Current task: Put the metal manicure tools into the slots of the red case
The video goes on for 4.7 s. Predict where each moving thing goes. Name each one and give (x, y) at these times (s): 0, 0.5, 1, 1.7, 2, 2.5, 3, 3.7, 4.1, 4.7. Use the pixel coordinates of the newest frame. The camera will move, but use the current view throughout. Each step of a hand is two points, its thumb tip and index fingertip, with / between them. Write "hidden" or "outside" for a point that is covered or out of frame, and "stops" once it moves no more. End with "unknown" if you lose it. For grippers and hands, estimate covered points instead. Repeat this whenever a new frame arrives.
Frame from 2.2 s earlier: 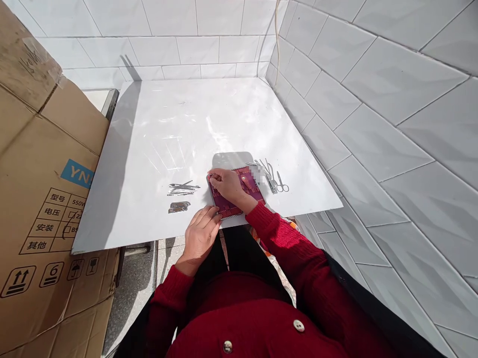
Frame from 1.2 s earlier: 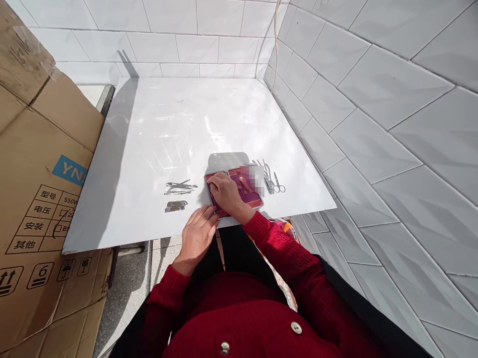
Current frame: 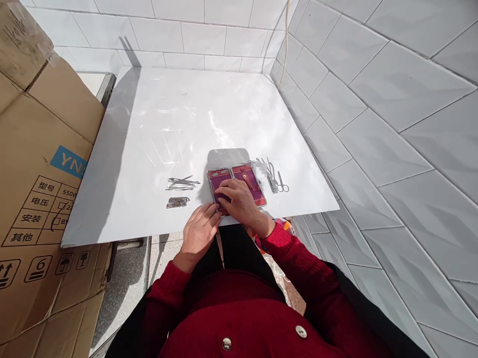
right hand: (220, 196)/(214, 196) (219, 199)/(215, 198) (218, 198)/(214, 198) (188, 188)/(190, 197) (192, 188)/(192, 194) (194, 186)/(192, 190) (198, 188)/(195, 192) (192, 193)/(193, 200) (193, 192)/(189, 198) (193, 185)/(190, 189)

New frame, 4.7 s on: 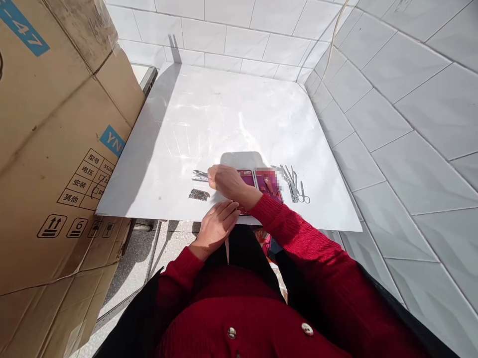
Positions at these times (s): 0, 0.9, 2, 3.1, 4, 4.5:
thin steel manicure pick: (202, 181) (238, 168) (235, 176) (234, 185) hidden hidden
right hand: (216, 178)/(212, 182) (239, 177)/(234, 162) (240, 171)/(233, 164) (239, 177)/(231, 173) (227, 180)/(222, 180) (207, 175)/(208, 183)

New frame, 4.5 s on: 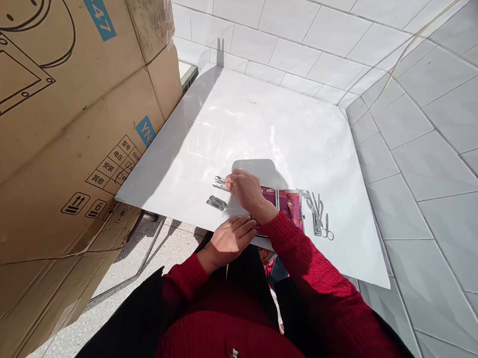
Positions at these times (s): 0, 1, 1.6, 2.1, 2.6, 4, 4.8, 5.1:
slender steel cuticle tool: (223, 183) (238, 169) (265, 190) (263, 193) (261, 197) hidden hidden (260, 197)
flat steel nail file: hidden hidden (231, 181) (231, 181) (231, 181) (224, 183) (245, 181) (270, 192)
right hand: (230, 183)/(229, 190) (242, 175)/(239, 179) (264, 189)/(263, 175) (268, 187)/(259, 184) (268, 190)/(257, 188) (237, 191)/(230, 196) (248, 192)/(246, 193) (271, 197)/(268, 179)

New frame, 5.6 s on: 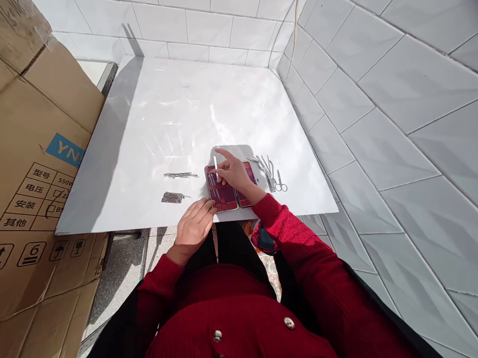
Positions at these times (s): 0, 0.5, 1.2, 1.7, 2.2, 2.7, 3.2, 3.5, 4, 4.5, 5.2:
flat steel nail file: (216, 167) (219, 168) (212, 193) (215, 187) (216, 173) (216, 176) (216, 182) (216, 187) (215, 183) (215, 183) hidden
right hand: (216, 171)/(212, 154) (218, 168)/(217, 159) (212, 187)/(213, 179) (212, 176)/(215, 173) (216, 163)/(216, 161) (217, 166)/(214, 169) (217, 170)/(212, 173) (219, 184)/(213, 178) (218, 197)/(214, 190) (219, 193)/(217, 188) (193, 194)/(192, 199)

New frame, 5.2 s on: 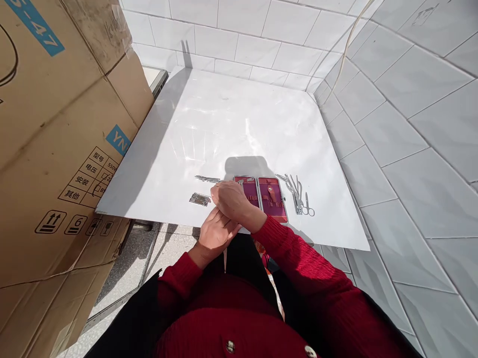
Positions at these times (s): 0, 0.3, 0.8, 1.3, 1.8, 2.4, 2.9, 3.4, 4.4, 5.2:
thin steel manicure stick: (208, 180) (208, 180) (208, 180) (208, 180) (213, 178) (247, 178) (244, 183) (244, 186) hidden (243, 188)
fine steel needle tool: (209, 193) (208, 191) hidden hidden hidden (214, 198) (214, 198) (214, 198) (209, 191) (248, 181)
right hand: (219, 197)/(217, 202) (219, 195)/(217, 197) (227, 190)/(223, 193) (222, 185)/(218, 188) (222, 179)/(218, 182) (248, 181)/(244, 169) (247, 182)/(241, 173) (249, 183)/(241, 179) (222, 197)/(216, 201) (249, 184)/(243, 169)

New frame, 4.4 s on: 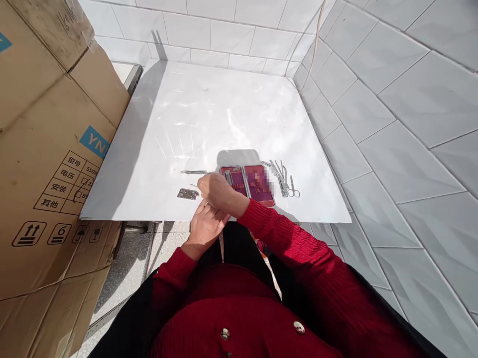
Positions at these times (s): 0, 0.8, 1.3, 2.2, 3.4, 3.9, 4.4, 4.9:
fine steel needle tool: (196, 186) (233, 171) (233, 174) (233, 180) hidden hidden hidden (233, 179)
flat steel cuticle pusher: (193, 171) (193, 171) (193, 171) (193, 171) (193, 171) (196, 173) (212, 159) (236, 171)
right hand: (209, 190)/(204, 195) (235, 174)/(228, 160) (236, 173)/(229, 159) (235, 176)/(229, 174) (207, 176)/(206, 181) (203, 172)/(201, 177) (219, 166)/(214, 168) (236, 171)/(231, 159)

